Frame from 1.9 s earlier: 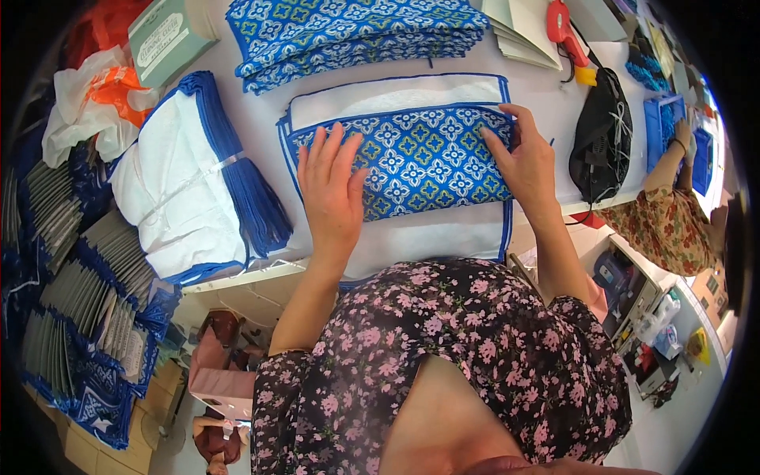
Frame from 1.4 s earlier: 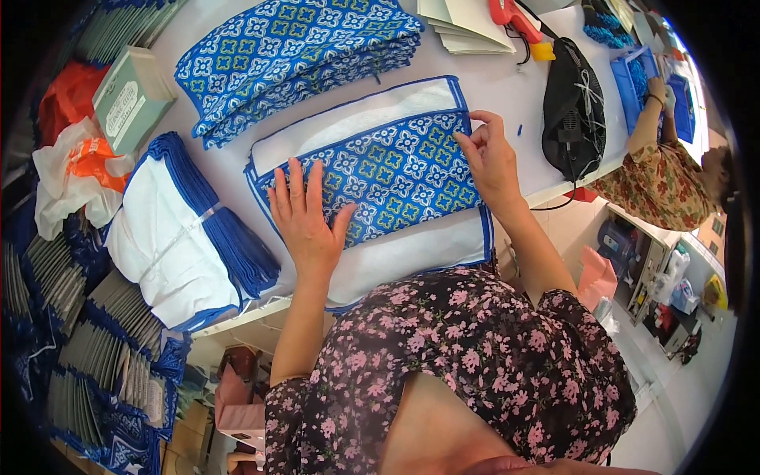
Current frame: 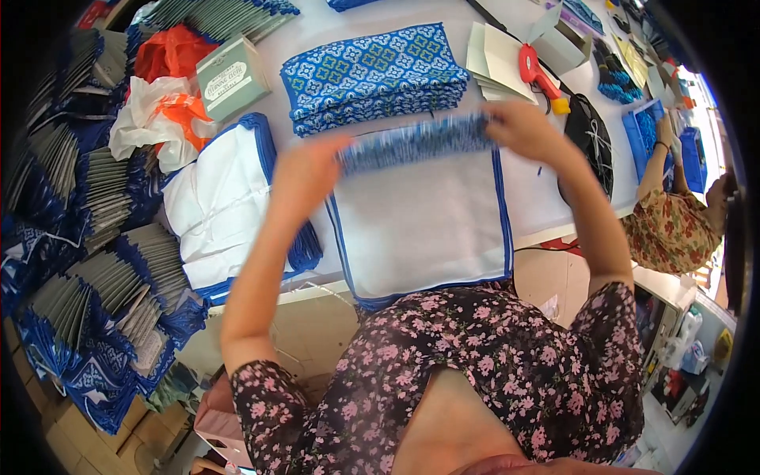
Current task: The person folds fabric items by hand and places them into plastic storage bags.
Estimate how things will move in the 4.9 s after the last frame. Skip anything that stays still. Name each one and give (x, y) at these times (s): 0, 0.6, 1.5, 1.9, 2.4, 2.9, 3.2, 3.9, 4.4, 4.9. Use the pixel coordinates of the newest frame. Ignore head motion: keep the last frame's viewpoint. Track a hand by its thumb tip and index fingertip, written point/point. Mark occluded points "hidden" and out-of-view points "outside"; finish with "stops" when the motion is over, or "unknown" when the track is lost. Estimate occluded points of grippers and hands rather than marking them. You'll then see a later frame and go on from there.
blue patterned cloth with white back: (416, 140) (379, 58) (361, 68) stops
blue patterned cloth with white back: (422, 223) (422, 223) (397, 188) (390, 158) (391, 188) (414, 202) (410, 208) (407, 207) (429, 204) (423, 202)
left hand: (332, 164)/(350, 144) (319, 115)/(327, 86) (355, 283)/(357, 272) (338, 232)/(335, 228) (334, 268)/(337, 264) (321, 197)/(314, 190) (323, 192)/(316, 187) (330, 200)/(310, 192) (402, 211)/(386, 173) (397, 208)/(380, 172)
right hand: (486, 128)/(475, 114) (463, 95)/(444, 72) (468, 254)/(470, 248) (470, 223)/(465, 210) (505, 241)/(492, 234) (491, 169)/(488, 169) (485, 169)/(488, 172) (486, 172)/(497, 174) (491, 171)/(508, 153) (443, 204)/(457, 157)

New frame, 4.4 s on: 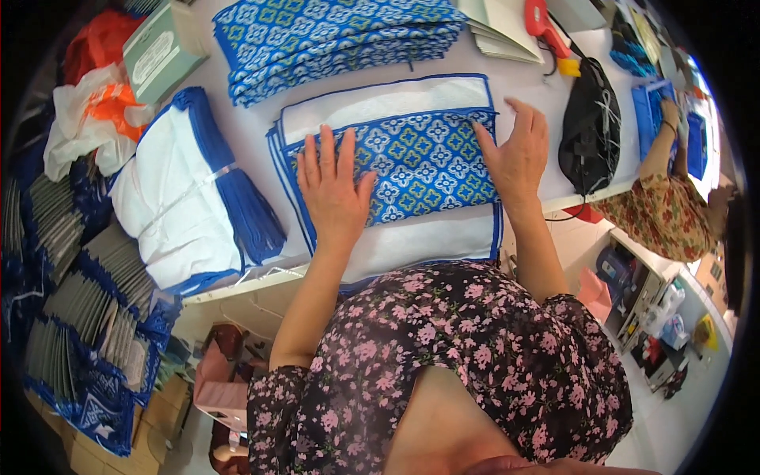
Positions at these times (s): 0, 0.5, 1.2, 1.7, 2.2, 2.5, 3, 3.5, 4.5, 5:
blue patterned cloth with white back: (404, 166) (398, 164) (391, 120) outside (318, 19) stops
blue patterned cloth with white back: hidden hidden (400, 186) (400, 186) (347, 157) (348, 139) (344, 121) (356, 132) (380, 188) (375, 185)
left hand: (372, 174)/(353, 134) (366, 171)/(346, 132) (296, 158)/(317, 128) (234, 35)/outside (330, 258)/(327, 246) (328, 239)/(326, 230) (305, 188)/(301, 180) (289, 206)/(299, 197) (276, 184)/(272, 177) (270, 184)/(257, 177)
right hand: (472, 129)/(492, 111) (417, 164)/(433, 113) (476, 115)/(459, 104) outside (447, 233)/(442, 223) (438, 201)/(439, 195) (434, 179)/(430, 164) (465, 183)/(452, 171) (459, 143)/(463, 141) (461, 142)/(466, 140)

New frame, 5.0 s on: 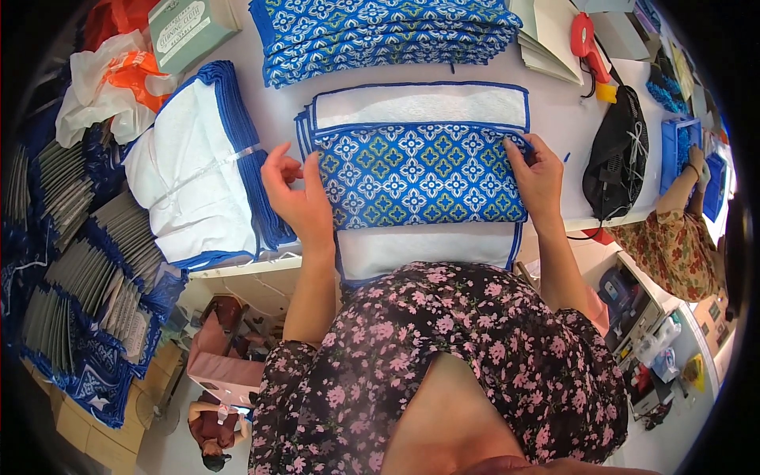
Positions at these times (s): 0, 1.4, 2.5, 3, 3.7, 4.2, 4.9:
blue patterned cloth with white back: (422, 176) (420, 176) (438, 169) (416, 159) (411, 129) (427, 28) outside
left hand: (313, 159)/(301, 151) (319, 143)/(311, 137) (395, 170)/(384, 128) (383, 166)/(362, 119) (362, 191)/(372, 159) (303, 17)/outside (308, 139)/(294, 102)
right hand: (504, 144)/(508, 142) (503, 144)/(509, 141) (503, 141)/(511, 137) (420, 176)/(439, 120) (462, 188)/(458, 156) (544, 26)/(521, 1) (487, 162)/(488, 140)

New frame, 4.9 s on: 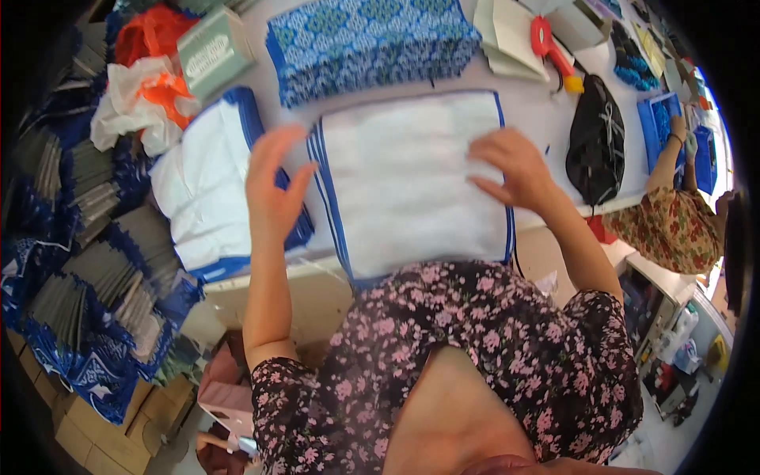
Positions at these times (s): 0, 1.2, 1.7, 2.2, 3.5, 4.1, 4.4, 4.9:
blue patterned cloth with white back: (413, 180) (407, 149) (414, 169) (416, 181) (406, 196) (400, 171) (396, 126) (358, 60)
left hand: (312, 166)/(299, 133) (343, 235)/(344, 229) (320, 153)/(305, 140) (326, 171)/(308, 155) (383, 221)/(369, 176) (346, 224)/(357, 200) (299, 148)/(316, 127) (271, 108)/(297, 83)
right hand: (476, 177)/(474, 155) (505, 219)/(500, 213) (486, 135)/(486, 132) (491, 144)/(501, 134) (419, 200)/(432, 150) (459, 200)/(449, 176) (491, 110)/(471, 95) (457, 76)/(430, 59)

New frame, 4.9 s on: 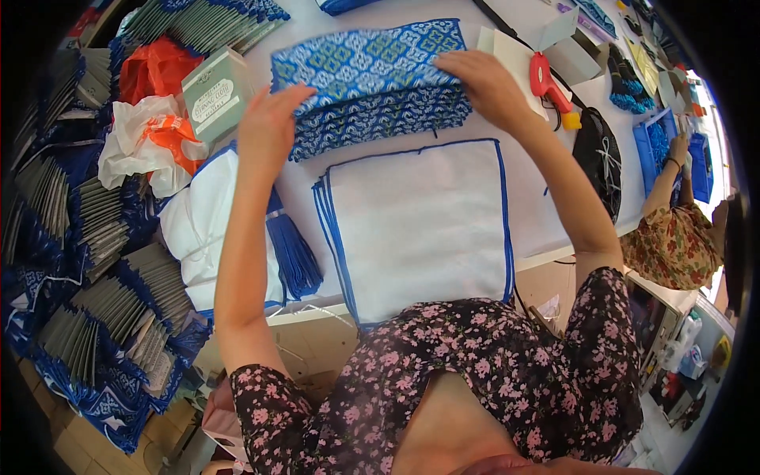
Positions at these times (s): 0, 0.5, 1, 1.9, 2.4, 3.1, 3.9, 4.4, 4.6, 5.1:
blue patterned cloth with white back: (368, 62) hidden hidden hidden (363, 42) stops
blue patterned cloth with white back: (418, 226) (412, 163) (405, 133) (401, 154) (410, 187) (410, 194) (414, 181) (414, 172) (408, 161) (408, 118)
left hand: (282, 111)/(307, 85) (372, 264)/(373, 248) (359, 211)/(359, 205) (334, 216)/(334, 206) (316, 179)/(307, 167) (324, 181)/(311, 172) (399, 188)/(381, 148) (399, 189)/(373, 143) (376, 209)/(362, 169) (322, 136)/(340, 113)
right hand: (465, 76)/(439, 59) (495, 236)/(494, 223) (484, 195)/(486, 181) (500, 197)/(500, 189) (476, 134)/(480, 128) (484, 140)/(492, 134) (475, 137)/(482, 115) unknown

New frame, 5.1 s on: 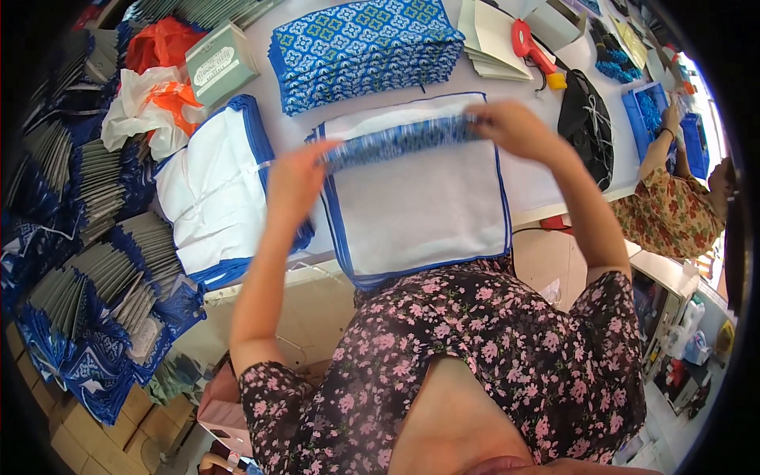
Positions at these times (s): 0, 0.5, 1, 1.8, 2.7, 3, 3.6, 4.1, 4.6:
blue patterned cloth with white back: (401, 139) (353, 52) (346, 47) stops
stack of white cloths with blue trim: (413, 199) (413, 199) (414, 176) (417, 134) (388, 157) (382, 160) stops
blue patterned cloth with white back: (416, 202) (416, 202) (417, 173) (416, 132) (386, 154) (380, 158) (376, 153) (410, 199) (416, 207)
left hand: (322, 164)/(340, 142) (289, 88)/(295, 61) (350, 191)/(321, 181) (399, 197)/(377, 182) (353, 207)/(315, 182) (349, 244)/(329, 224) (332, 249)/(337, 231) (323, 219)/(320, 208) (320, 201)/(310, 189)
right hand: (475, 127)/(464, 113) (443, 44)/(428, 27) (482, 185)/(503, 171) (453, 75)/(427, 43) (466, 174)/(487, 135) (472, 218)/(468, 198) (475, 195)/(473, 189) (497, 173)/(498, 171) (495, 149)/(504, 144)

